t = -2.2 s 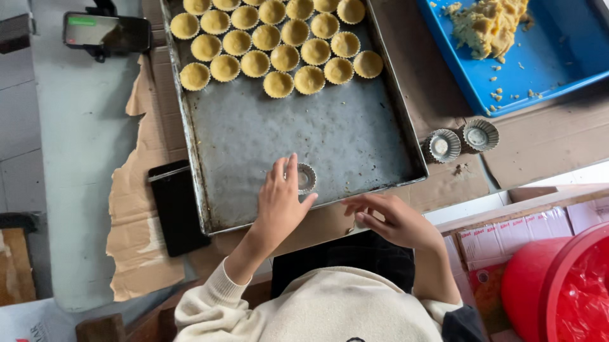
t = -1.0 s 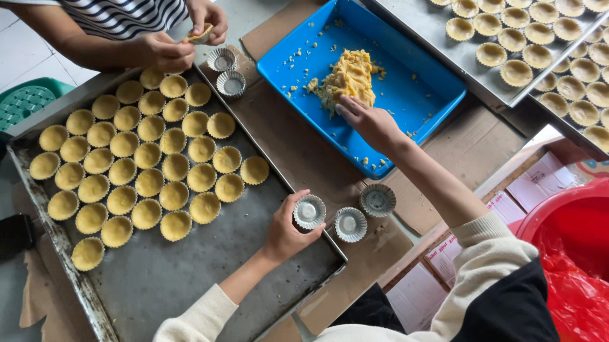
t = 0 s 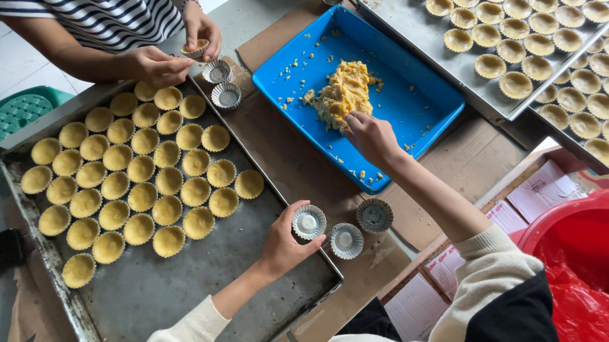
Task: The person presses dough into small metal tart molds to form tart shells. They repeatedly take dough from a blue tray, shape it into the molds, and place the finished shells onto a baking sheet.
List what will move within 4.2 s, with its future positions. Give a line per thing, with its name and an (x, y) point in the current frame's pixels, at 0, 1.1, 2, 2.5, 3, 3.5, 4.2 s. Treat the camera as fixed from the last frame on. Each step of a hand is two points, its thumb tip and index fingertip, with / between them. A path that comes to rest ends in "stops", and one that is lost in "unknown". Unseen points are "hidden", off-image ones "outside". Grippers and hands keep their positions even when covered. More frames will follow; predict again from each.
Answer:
small fluted metal tart mold: (308, 222) (309, 222) (280, 266) (263, 291) (264, 292) (247, 296) (230, 294)
piece of yellow dough: hidden hidden (340, 164) (275, 263) (263, 285) (238, 307) (229, 294)
left hand: (323, 235)/(308, 198) (324, 236)/(308, 200) (290, 283)/(273, 249) (276, 313)/(252, 274) (271, 311)/(254, 276) (264, 314)/(243, 272) (233, 309)/(220, 276)
right hand: (348, 129)/(344, 120) (346, 141)/(343, 144) (349, 164)/(337, 147) (287, 259)/(271, 247) (271, 289)/(264, 275) (247, 315)/(241, 312) (237, 303)/(228, 272)

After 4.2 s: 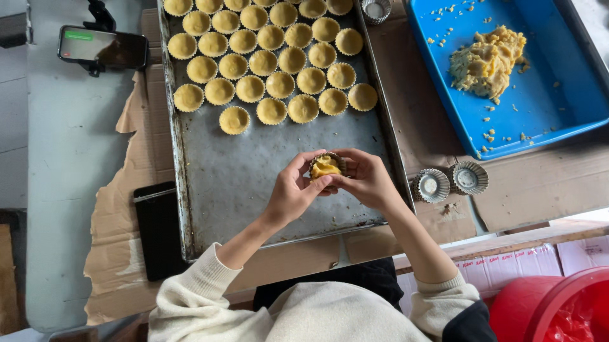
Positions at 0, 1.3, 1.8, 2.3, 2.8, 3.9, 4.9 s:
small fluted metal tart mold: (326, 168) (321, 167) (328, 166) (351, 166) (398, 143) (330, 179) (316, 184)
piece of yellow dough: (325, 168) (319, 164) (327, 165) (351, 164) (399, 142) (330, 177) (314, 183)
left hand: (330, 177)/(325, 150) (320, 170)/(322, 145) (325, 170)/(328, 145) (350, 168)/(354, 147) (397, 142)/(402, 125) (329, 179)/(328, 162) (316, 182)/(314, 168)
right hand: (328, 179)/(328, 152) (329, 175)/(323, 162) (336, 178)/(333, 164) (357, 178)/(359, 167) (498, 83)/(492, 78) (329, 179)/(332, 182) (317, 181)/(320, 190)

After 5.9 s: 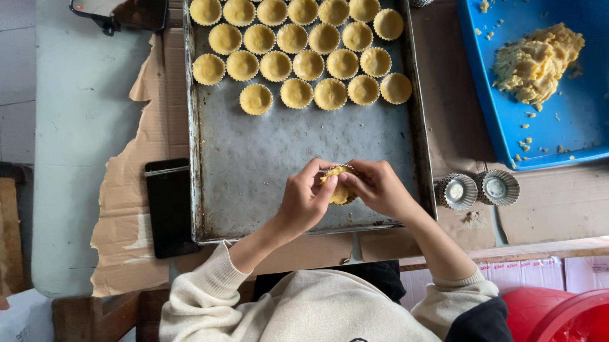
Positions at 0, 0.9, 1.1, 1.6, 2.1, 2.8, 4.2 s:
small fluted metal tart mold: (340, 185) (339, 181) (334, 174) (337, 171) (337, 183) (341, 183) (344, 186)
piece of yellow dough: (339, 185) (338, 181) (334, 174) (337, 170) (337, 183) (341, 184) (344, 187)
left hand: (332, 176)/(338, 169) (336, 174)/(330, 165) (324, 167)/(321, 165) (334, 170)/(324, 173) (339, 176)/(333, 183) (337, 174)/(338, 183) (340, 178)/(338, 184)
right hand: (346, 176)/(345, 183) (345, 178)/(344, 188) (336, 190)/(338, 185) (343, 173)/(342, 173) (345, 180)/(343, 184) (348, 176)/(346, 182) (343, 183)/(350, 197)

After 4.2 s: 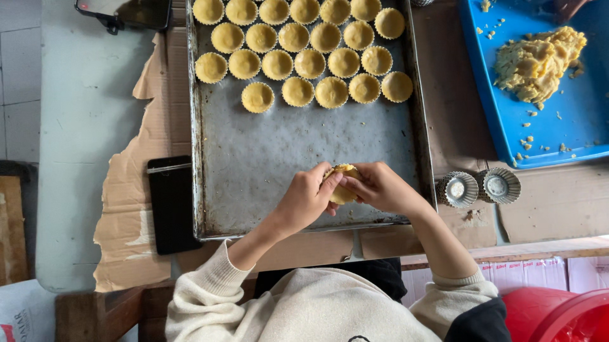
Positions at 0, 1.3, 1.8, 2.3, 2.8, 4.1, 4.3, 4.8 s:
small fluted metal tart mold: (344, 183) (340, 182) (336, 179) (338, 175) (333, 176) (340, 180) stops
piece of yellow dough: (344, 184) (340, 183) (336, 179) (338, 175) (333, 176) (340, 180) stops
left hand: (340, 175)/(337, 181) (335, 171)/(330, 173) (341, 173)/(334, 171) (329, 166)/(328, 170) (328, 168)/(330, 169) (333, 170)/(329, 180) (337, 172)/(334, 168) (336, 171)/(334, 168)
right hand: (342, 181)/(350, 194) (347, 170)/(346, 177) (344, 173)/(347, 185) (341, 169)/(349, 186) (338, 171)/(346, 188) (346, 168)/(348, 178) stops

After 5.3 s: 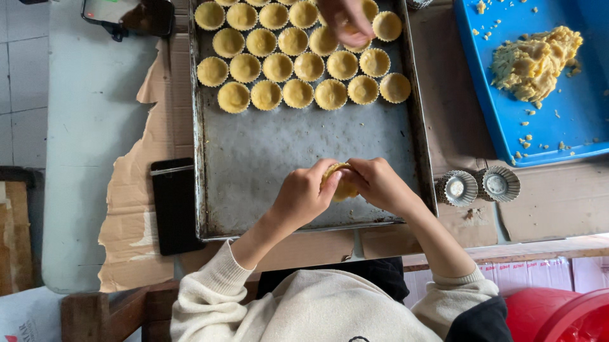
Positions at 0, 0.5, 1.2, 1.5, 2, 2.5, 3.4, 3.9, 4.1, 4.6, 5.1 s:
small fluted metal tart mold: (341, 181) (335, 168) (330, 148) (331, 153) (330, 151) (327, 150) (329, 152) (327, 148) (329, 149) (324, 147) (322, 138)
piece of yellow dough: (341, 181) (335, 168) (330, 148) (331, 153) (330, 151) (327, 150) (329, 152) (327, 147) (329, 148) (325, 147) (330, 135)
left hand: (334, 172)/(333, 170) (322, 161)/(321, 167) (322, 141)/(318, 156) (319, 140)/(319, 148) (319, 143)/(320, 140) (318, 140)/(319, 146) (329, 149)/(325, 144) (321, 141)/(321, 144) (324, 141)/(324, 146) (322, 140)/(319, 140) (316, 143)/(311, 132)
right hand: (344, 170)/(353, 183) (342, 160)/(350, 179) (339, 135)/(344, 145) (338, 137)/(336, 139) (340, 140)/(344, 146) (335, 147)/(340, 157) (338, 140)/(341, 152) (326, 152)/(333, 160) (331, 150)/(334, 157) (331, 146)/(330, 141) (337, 139)/(334, 122)

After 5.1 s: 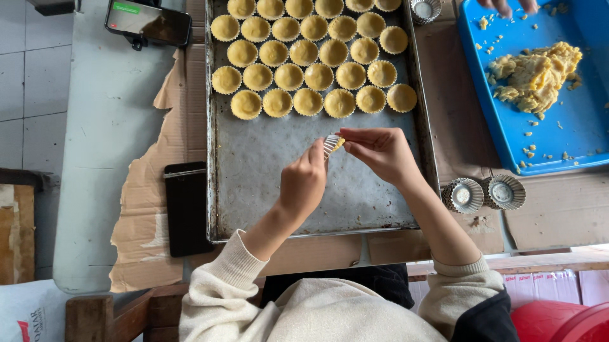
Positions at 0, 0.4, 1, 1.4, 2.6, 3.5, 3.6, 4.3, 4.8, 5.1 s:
small fluted metal tart mold: (331, 145) (328, 147) (326, 149) (328, 155) (411, 165) (357, 165) (358, 167) (356, 169) stops
piece of yellow dough: (339, 143) (338, 145) hidden hidden (411, 165) (357, 165) (358, 167) stops
left hand: (325, 151)/(321, 140) (323, 150)/(317, 142) (317, 153)/(315, 145) (318, 158)/(316, 152) (392, 163)/(405, 151) (352, 154)/(357, 163) (354, 156)/(357, 161) (356, 158)/(359, 161) (359, 165)/(360, 166) (361, 164)/(359, 169)
right hand: (346, 147)/(342, 131) (338, 157)/(338, 135) (338, 162)/(337, 145) (343, 180)/(340, 165) (496, 146)/(491, 142) (363, 156)/(367, 162) (362, 157)/(366, 163) (364, 158)/(363, 170) (366, 158)/(367, 172) (366, 161)/(367, 174)

